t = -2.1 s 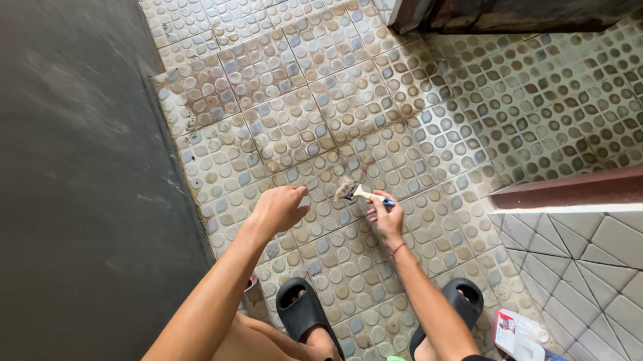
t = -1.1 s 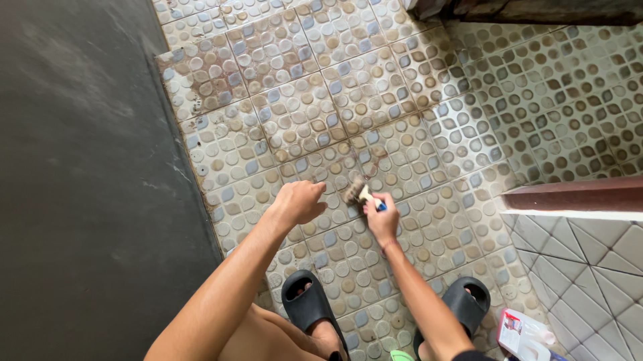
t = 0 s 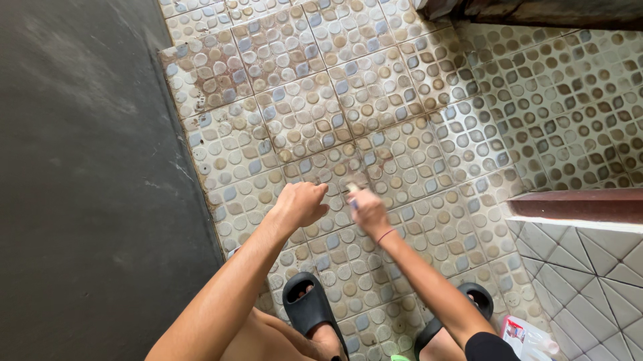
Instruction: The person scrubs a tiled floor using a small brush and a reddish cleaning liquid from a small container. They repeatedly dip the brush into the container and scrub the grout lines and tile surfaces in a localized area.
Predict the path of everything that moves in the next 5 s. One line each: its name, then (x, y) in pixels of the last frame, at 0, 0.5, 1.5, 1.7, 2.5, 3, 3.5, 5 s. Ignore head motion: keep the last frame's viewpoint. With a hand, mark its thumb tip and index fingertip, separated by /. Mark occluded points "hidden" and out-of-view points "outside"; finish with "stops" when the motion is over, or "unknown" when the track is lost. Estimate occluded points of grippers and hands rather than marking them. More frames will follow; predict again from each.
small paintbrush with cream and blue handle: (353, 192) (369, 183) (362, 180) (331, 215) (328, 197) (353, 181) (370, 162) (324, 194)
left hand: (326, 208)/(319, 196) (323, 207)/(316, 197) (320, 207)/(314, 195) (321, 207)/(314, 195) (320, 207)/(313, 195) (315, 206)/(311, 194) (319, 202)/(311, 191) (257, 218)/(251, 198)
right hand: (353, 202)/(350, 196) (373, 196)/(367, 187) (362, 193)/(357, 186) (337, 227)/(329, 221) (327, 208)/(326, 204) (360, 177)/(358, 177) (376, 167)/(375, 162) (331, 200)/(329, 189)

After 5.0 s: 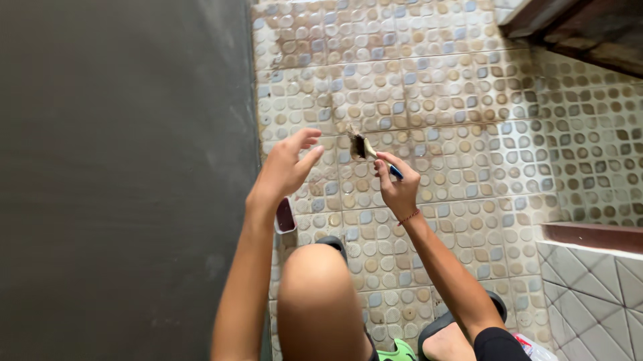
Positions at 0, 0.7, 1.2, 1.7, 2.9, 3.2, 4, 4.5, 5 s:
small paintbrush with cream and blue handle: (374, 154) (321, 193) (324, 196) (347, 188) (331, 196) (330, 198) (390, 187) (376, 197) (424, 194)
small rectangular plastic tub of reddish liquid: (284, 215) (283, 216) (289, 215) (315, 208) (330, 199) stops
left hand: (320, 149)/(317, 133) (277, 229)/(271, 211) (285, 229)/(269, 211) (308, 218)/(298, 200) (309, 186)/(314, 171) (313, 187)/(318, 172) (344, 181)/(354, 168) (363, 189)/(375, 178) (352, 191)/(360, 183)
right hand: (379, 161)/(379, 152) (323, 194)/(322, 189) (327, 197)/(326, 192) (350, 188)/(349, 184) (330, 198)/(332, 194) (328, 201)/(330, 195) (395, 184)/(394, 181) (374, 205)/(376, 198) (428, 192)/(428, 190)

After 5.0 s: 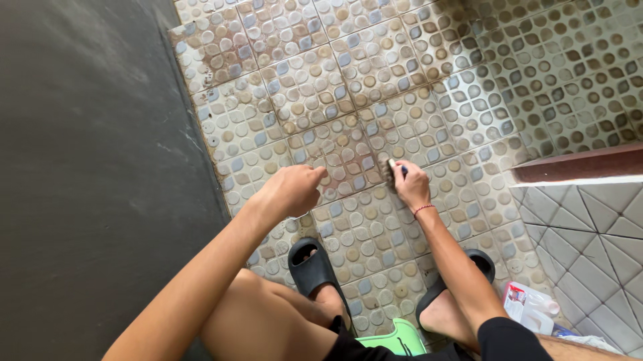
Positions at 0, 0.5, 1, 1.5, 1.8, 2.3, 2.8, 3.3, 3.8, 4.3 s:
small paintbrush with cream and blue handle: (394, 167) (341, 202) (400, 166) (350, 177) (404, 153) (332, 169) (374, 143) (345, 152) (333, 146) (367, 124)
left hand: (310, 189)/(318, 179) (323, 207)/(331, 197) (293, 172)/(292, 164) (305, 171)/(309, 163) (299, 167)/(303, 156) (307, 167)/(310, 156) (305, 165)/(310, 155) (300, 164)/(304, 155) (296, 155)/(300, 144) (294, 156)/(299, 144)
right hand: (396, 165)/(397, 163) (339, 203)/(341, 198) (399, 169)/(401, 165) (355, 177)/(355, 174) (407, 150)/(409, 148) (334, 173)/(335, 168) (371, 148)/(370, 146) (349, 156)/(349, 153) (332, 151)/(331, 147) (374, 117)/(371, 118)

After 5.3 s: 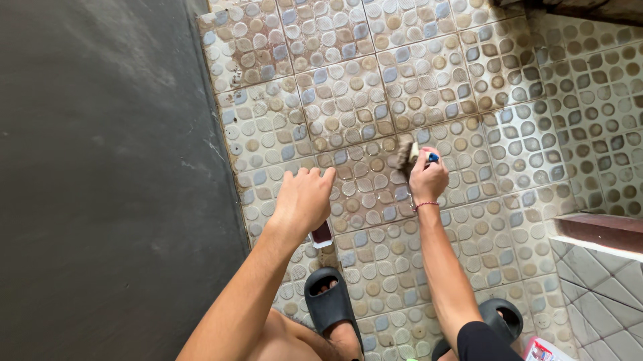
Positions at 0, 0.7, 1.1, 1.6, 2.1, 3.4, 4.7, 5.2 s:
small paintbrush with cream and blue handle: (416, 154) (371, 211) (375, 170) (378, 187) (373, 166) (368, 161) (432, 180) (370, 211)
right hand: (423, 149)/(424, 150) (369, 219)/(371, 212) (377, 169)/(377, 165) (378, 190)/(378, 186) (374, 164)/(374, 160) (367, 162)/(368, 160) (430, 184)/(432, 179) (371, 227)/(368, 221)

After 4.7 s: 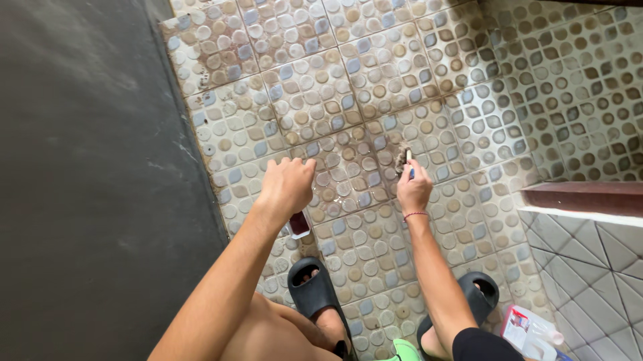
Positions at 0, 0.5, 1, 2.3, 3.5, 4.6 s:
small paintbrush with cream and blue handle: (408, 160) (351, 196) (379, 178) (295, 220) (315, 220) (363, 229)
left hand: (303, 184)/(306, 174) (304, 184)/(308, 175) (280, 189)/(285, 179) (252, 188)/(255, 180) (261, 189)/(266, 180) (330, 198)/(337, 190)
right hand: (407, 164)/(408, 159) (354, 211)/(350, 206) (383, 181)/(383, 176) (296, 221)/(297, 217) (321, 219)/(318, 215) (359, 237)/(360, 230)

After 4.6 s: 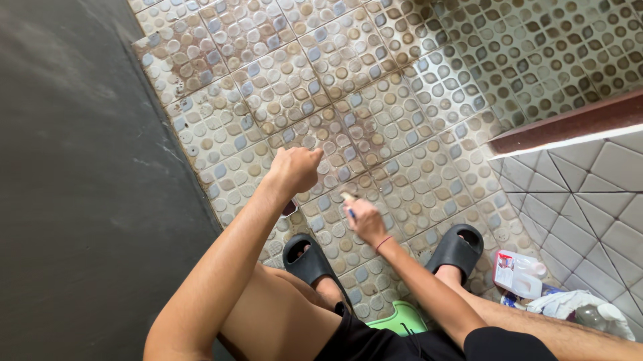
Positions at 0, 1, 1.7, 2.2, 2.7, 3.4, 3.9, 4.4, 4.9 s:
small paintbrush with cream and blue handle: (349, 202) (336, 207) (358, 185) (398, 170) (336, 201) (365, 188) (354, 193) (343, 187) (284, 205)
left hand: (307, 169)/(313, 163) (298, 174)/(304, 162) (315, 183)/(324, 171) (308, 195)/(314, 184) (300, 201)/(308, 174) (284, 236)/(284, 209) (283, 233)/(281, 208) (246, 241)/(239, 209) (235, 249)/(227, 219)
right hand: (345, 209)/(346, 203) (336, 211)/(337, 205) (356, 190)/(358, 189) (396, 170)/(396, 168) (334, 206)/(335, 200) (362, 192)/(364, 189) (357, 191)/(357, 187) (345, 185)/(345, 181) (283, 204)/(283, 200)

